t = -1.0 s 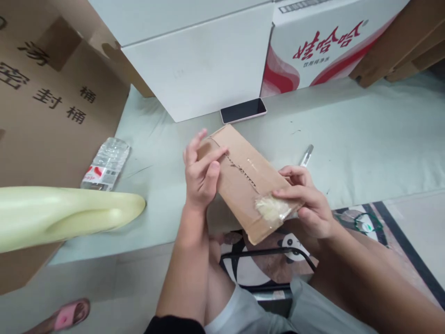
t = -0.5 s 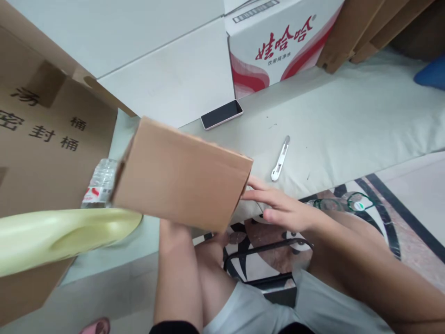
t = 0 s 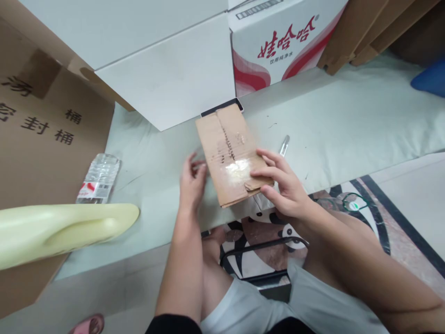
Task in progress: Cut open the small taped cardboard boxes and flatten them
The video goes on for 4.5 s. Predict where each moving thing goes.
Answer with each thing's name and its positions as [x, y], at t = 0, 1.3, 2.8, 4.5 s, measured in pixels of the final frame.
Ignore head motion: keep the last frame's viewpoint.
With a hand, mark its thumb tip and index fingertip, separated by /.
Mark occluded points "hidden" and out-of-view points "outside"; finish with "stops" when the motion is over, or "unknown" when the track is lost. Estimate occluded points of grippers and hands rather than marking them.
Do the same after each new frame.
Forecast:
small taped cardboard box: [231, 154] [227, 163] [228, 163] [198, 144]
white utility knife: [284, 148] [280, 199] [288, 207] [268, 153]
left hand: [196, 160]/[191, 149] [207, 168]/[217, 158] [206, 169]/[216, 157] [175, 162]/[192, 164]
right hand: [259, 189]/[246, 176] [290, 217]/[282, 204] [300, 212]/[274, 209] [259, 171]/[256, 156]

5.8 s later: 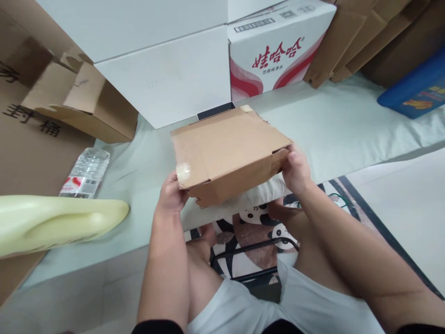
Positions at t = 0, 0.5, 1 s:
small taped cardboard box: [229, 155] [225, 180] [222, 178]
left hand: [192, 176]/[191, 171] [178, 151]/[180, 150] unknown

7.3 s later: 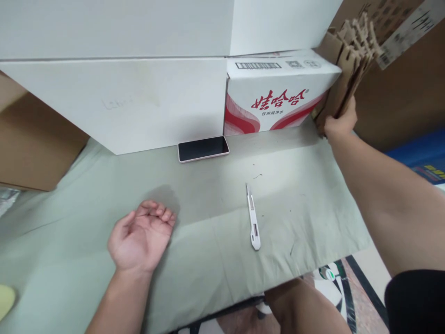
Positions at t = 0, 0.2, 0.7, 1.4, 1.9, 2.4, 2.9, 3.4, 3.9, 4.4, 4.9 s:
small taped cardboard box: [35, 139] [35, 139] [35, 139] outside [105, 256] [183, 240] [189, 253] [169, 184] [182, 221] [181, 218] [186, 219]
white utility knife: hidden hidden hidden hidden hidden hidden [252, 232] [252, 232] [252, 232] [258, 218] [283, 316]
stack of flattened cardboard boxes: [344, 74] [342, 78] [349, 81] [351, 113] stops
left hand: [135, 209]/[150, 209] [137, 209]/[151, 208] [38, 272]/[81, 253] outside outside [59, 258]/[95, 243] [115, 258]/[128, 229] [53, 242]/[95, 224] [157, 236]/[153, 221] [148, 294]/[175, 247] [151, 303]/[178, 250]
right hand: [326, 118]/[345, 92] [317, 127]/[341, 99] [364, 65]/[375, 23] outside [152, 322]/outside [245, 258]/[275, 229] [249, 317]/[230, 271] [203, 300]/[192, 247] [233, 320]/[211, 277] [254, 229]/[258, 203] [275, 321]/[278, 295]

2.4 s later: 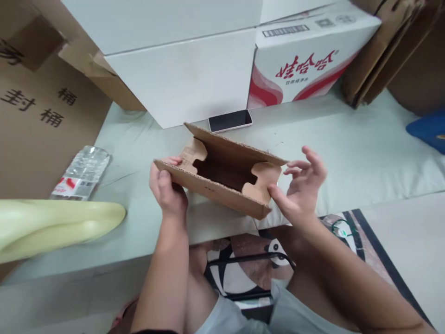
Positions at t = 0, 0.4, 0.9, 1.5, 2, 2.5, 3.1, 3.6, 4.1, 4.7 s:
small taped cardboard box: [222, 176] [226, 185] [207, 142] [222, 159] [219, 163] [223, 162] [232, 163] stops
white utility knife: hidden [274, 163] [274, 163] [274, 163] [276, 172] [294, 177] [300, 218] [288, 214] [294, 211] [359, 228]
left hand: [163, 168]/[174, 168] [187, 174]/[190, 162] [147, 170]/[164, 166] [203, 176]/[197, 169] [209, 194]/[220, 175] [212, 196]/[223, 176] [239, 216]/[246, 185] [236, 210]/[246, 188] [236, 211]/[247, 190] [244, 215]/[243, 184]
right hand: [268, 185]/[291, 156] [271, 210]/[258, 188] [238, 209]/[228, 183] [260, 211]/[246, 188] [273, 183]/[276, 165] [288, 206]/[292, 187] [290, 220]/[281, 204] [278, 209]/[272, 205] [283, 202]/[275, 202] [341, 212]/[328, 212]

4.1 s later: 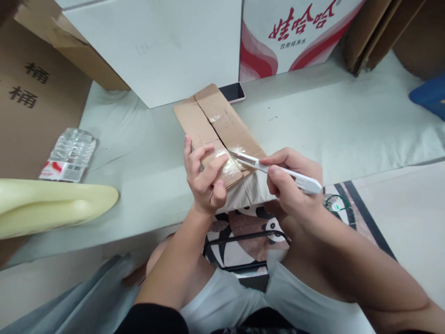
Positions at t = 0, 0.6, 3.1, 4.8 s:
small taped cardboard box: [219, 137] [221, 139] [207, 151] hidden
white utility knife: [277, 173] [336, 179] [273, 148] [273, 148]
stack of flattened cardboard boxes: [379, 35] [379, 35] hidden outside
left hand: [220, 180]/[232, 160] [228, 184]/[227, 154] [130, 145]/[153, 136] [165, 149]/[171, 149]
right hand: [268, 168]/[260, 169] [323, 167]/[310, 170] [282, 139]/[292, 123] [308, 61]/[299, 47]

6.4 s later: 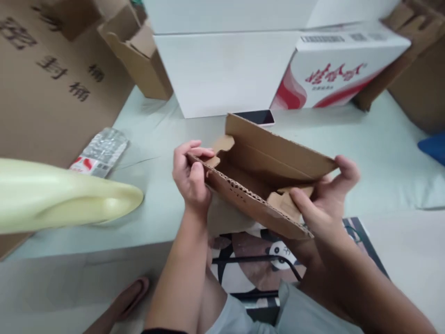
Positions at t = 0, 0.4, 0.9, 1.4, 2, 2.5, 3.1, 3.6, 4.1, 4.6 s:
small taped cardboard box with torn patch: [261, 181] [255, 185] [260, 170] [265, 155] [252, 159] [258, 159] [256, 159] [256, 160] [268, 158] [268, 158]
white utility knife: [298, 173] [298, 173] [298, 173] [298, 173] [297, 169] [318, 161] [284, 154] [384, 193] [349, 222] [348, 220]
left hand: [195, 162]/[200, 146] [234, 166]/[242, 156] unknown
right hand: [291, 191]/[329, 159] [323, 211]/[305, 185] [291, 215]/[262, 189] [311, 187]/[295, 172] [289, 178]/[286, 174] [337, 165]/[337, 165] [283, 167]/[285, 166] [339, 168]/[349, 173] [303, 187]/[313, 198] [300, 187]/[309, 195]

